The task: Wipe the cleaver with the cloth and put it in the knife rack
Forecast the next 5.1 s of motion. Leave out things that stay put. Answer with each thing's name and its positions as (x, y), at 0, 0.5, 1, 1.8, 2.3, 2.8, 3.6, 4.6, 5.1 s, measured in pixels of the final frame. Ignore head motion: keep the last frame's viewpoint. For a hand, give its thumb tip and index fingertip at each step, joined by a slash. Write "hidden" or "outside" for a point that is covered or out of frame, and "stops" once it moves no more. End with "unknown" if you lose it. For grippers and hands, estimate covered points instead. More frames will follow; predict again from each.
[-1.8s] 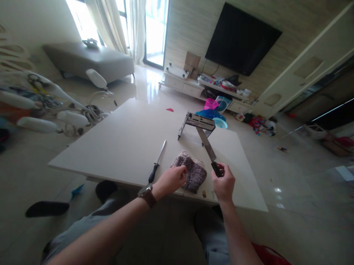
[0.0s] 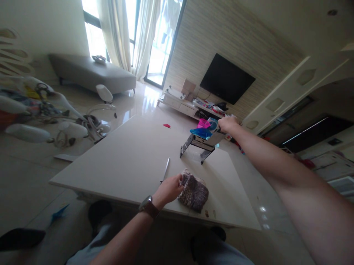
steel cleaver with black handle: (216, 137) (206, 146) (202, 150) stops
honing rod with black handle: (165, 173) (165, 173) (165, 173) (163, 178) (175, 155) (195, 143) (223, 127) (206, 138) (206, 141)
left hand: (181, 187)/(183, 183) (180, 185)/(182, 181) (175, 176)/(176, 175) (169, 165)/(170, 167) (165, 159)/(163, 155) (170, 165)/(163, 150) unknown
right hand: (220, 131)/(219, 127) (209, 139)/(209, 137) (207, 140)/(205, 140) (155, 202)/(155, 201) (179, 152)/(179, 150) unknown

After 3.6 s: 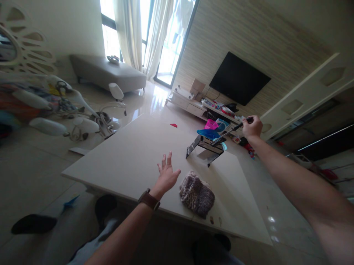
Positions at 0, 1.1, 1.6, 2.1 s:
honing rod with black handle: (235, 129) (214, 140) (215, 143) (215, 143)
right hand: (243, 119)/(246, 118) (216, 135)/(220, 134) (221, 152)/(222, 149) (201, 185)/(193, 176)

